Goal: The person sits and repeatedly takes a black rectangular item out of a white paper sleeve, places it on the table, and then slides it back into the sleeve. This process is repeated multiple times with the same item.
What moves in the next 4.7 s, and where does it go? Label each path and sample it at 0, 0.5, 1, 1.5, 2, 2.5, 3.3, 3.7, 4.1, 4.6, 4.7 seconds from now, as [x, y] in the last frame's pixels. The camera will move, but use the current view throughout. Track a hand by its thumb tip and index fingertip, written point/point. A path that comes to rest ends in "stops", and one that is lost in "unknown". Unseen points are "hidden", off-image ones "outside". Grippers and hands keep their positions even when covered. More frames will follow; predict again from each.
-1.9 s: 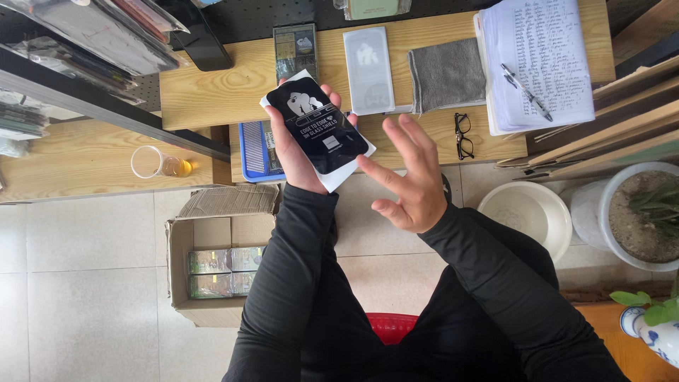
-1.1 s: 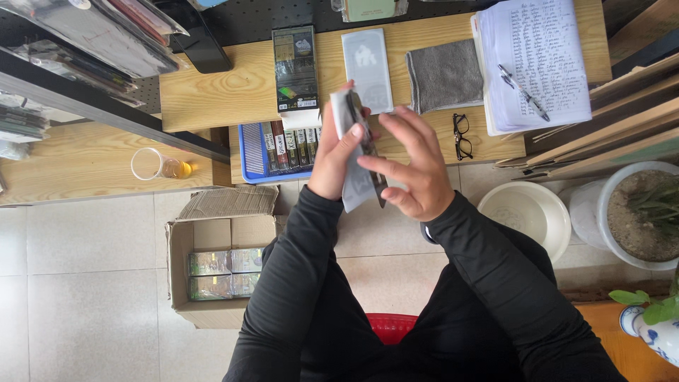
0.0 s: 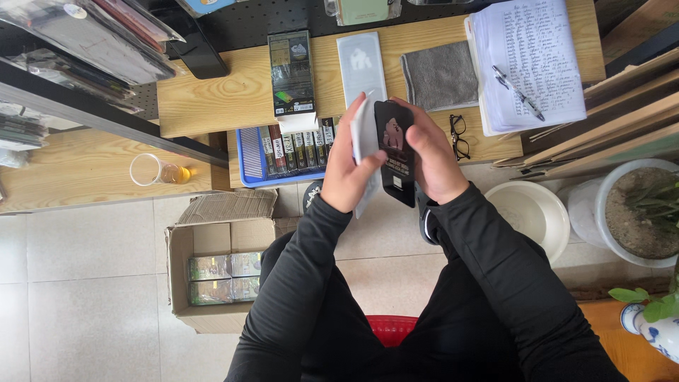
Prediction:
black glass screen protector: [396, 151] [428, 143] [421, 149] [412, 151] [413, 153] [411, 152] [409, 155] [413, 151] [419, 143] [419, 140] [414, 137]
white paper sleeve: [365, 146] [347, 150] [361, 155] [364, 157] [366, 158] [365, 159] [364, 158] [364, 154] [366, 143] stops
left hand: [385, 149]/[360, 91] [349, 148]/[351, 104] [379, 140]/[381, 119] [381, 136]/[388, 133] [379, 137]/[384, 133] [377, 136]/[383, 129] [381, 135]/[387, 127] [381, 138]/[382, 126] [383, 139]/[381, 122] [384, 140]/[378, 116] [388, 141]/[376, 108]
right hand: [408, 126]/[395, 101] [475, 103]/[400, 117] [471, 116]/[398, 136] [450, 119]/[395, 138] [447, 117]/[391, 134] [442, 117]/[387, 131] [444, 131]/[397, 116] [443, 116]/[393, 117] [447, 104]/[404, 107] [442, 108]/[419, 95] [432, 106]/[420, 90]

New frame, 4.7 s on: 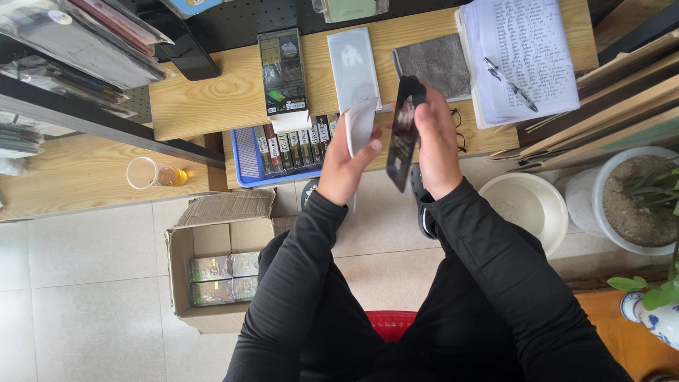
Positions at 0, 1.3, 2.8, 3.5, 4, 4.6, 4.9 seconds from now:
black glass screen protector: [404, 133] [358, 137] [359, 136] [358, 136] [357, 134] [357, 142] [361, 143]
white paper sleeve: [359, 136] [363, 207] stops
left hand: [379, 138]/[367, 105] [319, 140]/[382, 125] [331, 139]/[373, 125] [333, 137]/[374, 123] [330, 131]/[371, 119] [325, 143]/[371, 132] [329, 142]/[381, 131]
right hand: [421, 102]/[409, 85] [398, 113]/[383, 104] [386, 124]/[387, 141] [387, 126]/[389, 139] [389, 132]/[391, 138] [387, 136]/[392, 148] [395, 136]/[386, 136]

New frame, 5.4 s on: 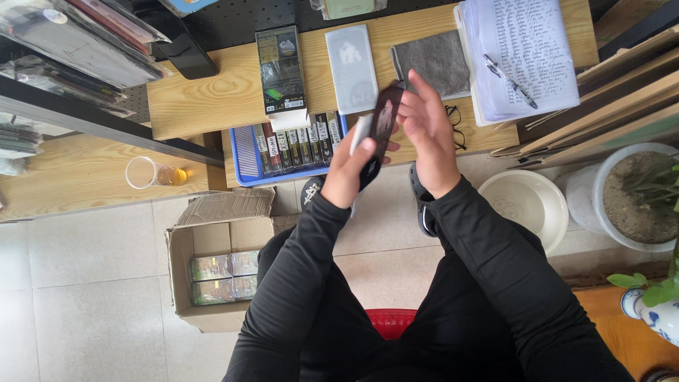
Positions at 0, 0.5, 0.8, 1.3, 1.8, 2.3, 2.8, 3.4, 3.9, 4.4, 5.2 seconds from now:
black glass screen protector: [381, 133] [435, 120] [445, 119] [424, 142] [417, 150] [408, 154] [403, 155] [410, 147] [441, 103] [430, 107] [425, 110]
white paper sleeve: [360, 138] [372, 127] [377, 138] [367, 136] [368, 139] [370, 141] [372, 141] [375, 160] [370, 173] [370, 159] [370, 142]
left hand: [372, 143]/[386, 118] [367, 134]/[376, 135] [368, 137]/[363, 145] [371, 136]/[365, 139] [365, 140]/[366, 136] [367, 144]/[370, 143] [369, 145]/[370, 143] [378, 155]/[385, 131] [377, 139]/[368, 152] [373, 136]/[374, 136] [374, 141]/[377, 136]
right hand: [404, 118]/[410, 70] [467, 85]/[460, 55] [496, 81]/[466, 48] [455, 117]/[432, 69] [441, 127]/[419, 79] [423, 137]/[407, 85] [409, 142]/[401, 89] [427, 125]/[419, 78] [506, 73]/[480, 72] [488, 73]/[471, 74] [485, 73]/[471, 76]

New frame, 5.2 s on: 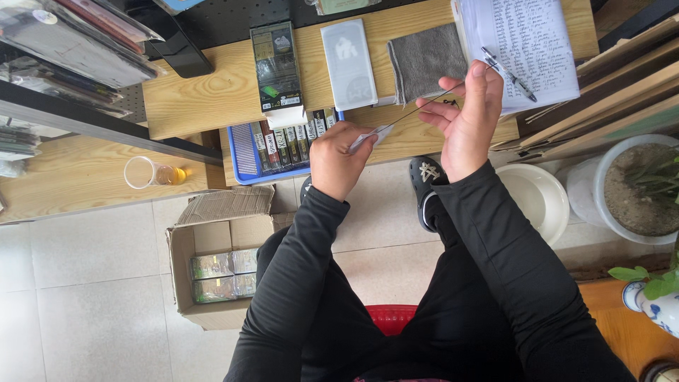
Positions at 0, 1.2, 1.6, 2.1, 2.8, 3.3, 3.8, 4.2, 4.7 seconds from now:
black glass screen protector: [422, 105] [427, 104] [409, 108] [375, 110] hidden hidden hidden hidden hidden
white paper sleeve: [367, 138] [377, 143] [383, 143] [372, 167] [373, 166] [375, 161] [351, 146] [324, 138] [360, 122]
left hand: [372, 137]/[374, 132] [384, 144]/[381, 139] [384, 150]/[389, 137] [360, 123]/[375, 126] [360, 123]/[372, 118] [373, 131]/[372, 131] [335, 113]/[337, 114] [277, 102]/[291, 112] [355, 105]/[353, 108]
right hand: [482, 66]/[468, 69] [446, 79]/[469, 64] [396, 105]/[427, 78] [372, 129]/[376, 94] [377, 136]/[379, 113] [383, 123]/[384, 110] [365, 157]/[362, 156] [346, 186]/[355, 206] [376, 136]/[372, 154]

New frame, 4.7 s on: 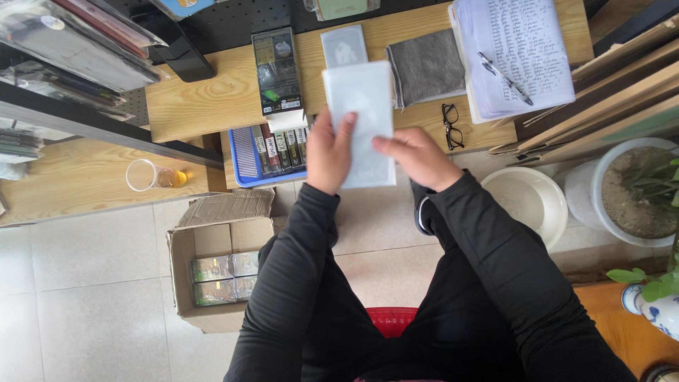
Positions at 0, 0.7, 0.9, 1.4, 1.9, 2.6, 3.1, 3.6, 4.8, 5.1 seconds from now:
white paper sleeve: [360, 124] [391, 152] [364, 127] [327, 132] [310, 90] [277, 73] stops
white paper sleeve: [344, 47] [344, 47] [344, 47] [344, 47] [344, 47] [344, 47] [344, 47] [344, 47] [345, 102] [307, 146]
left hand: [355, 107]/[353, 111] [403, 145]/[385, 137] [373, 113]/[359, 111] [284, 99]/[294, 106] [302, 115]/[281, 92] [301, 109]/[272, 94] [305, 107]/[271, 91] [315, 100]/[291, 85] [317, 123]/[337, 116] [280, 125]/[348, 109]
right hand: [376, 138]/[372, 156] [416, 91]/[418, 92] [384, 124]/[384, 138] [347, 164]/[363, 190] [355, 134]/[354, 151] [355, 159]/[354, 162] [351, 168]/[351, 167] [356, 165]/[355, 161] [369, 125]/[365, 144] [347, 172]/[347, 185]

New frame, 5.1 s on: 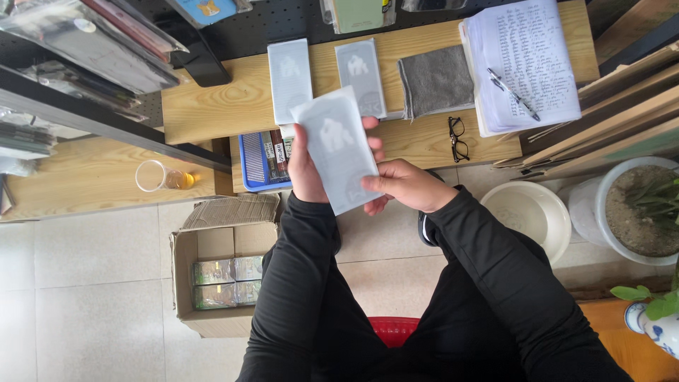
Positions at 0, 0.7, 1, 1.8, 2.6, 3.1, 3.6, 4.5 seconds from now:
black glass screen protector: hidden [357, 104] [341, 92] [346, 88] [438, 129] [460, 121] [481, 110] [406, 165]
white paper sleeve: [338, 150] [362, 159] [352, 156] [362, 161] [423, 212] [426, 209] [412, 209] [416, 234]
black glass screen protector: hidden [357, 104] [340, 92] [346, 88] [438, 129] [460, 121] [481, 110] [406, 165]
left hand: [298, 132]/[363, 118] [316, 140]/[400, 146] [310, 133]/[389, 132] [322, 130]/[386, 130] [413, 186]/[459, 184] [425, 197]/[430, 199] [411, 184]/[420, 186] [392, 151]/[425, 152]
right hand: [360, 179]/[359, 192] [360, 195]/[359, 185] [359, 199]/[358, 193] [409, 125]/[390, 119] [485, 107]/[421, 86] [516, 87]/[456, 71] [556, 70]/[505, 52] [443, 101]/[402, 101]

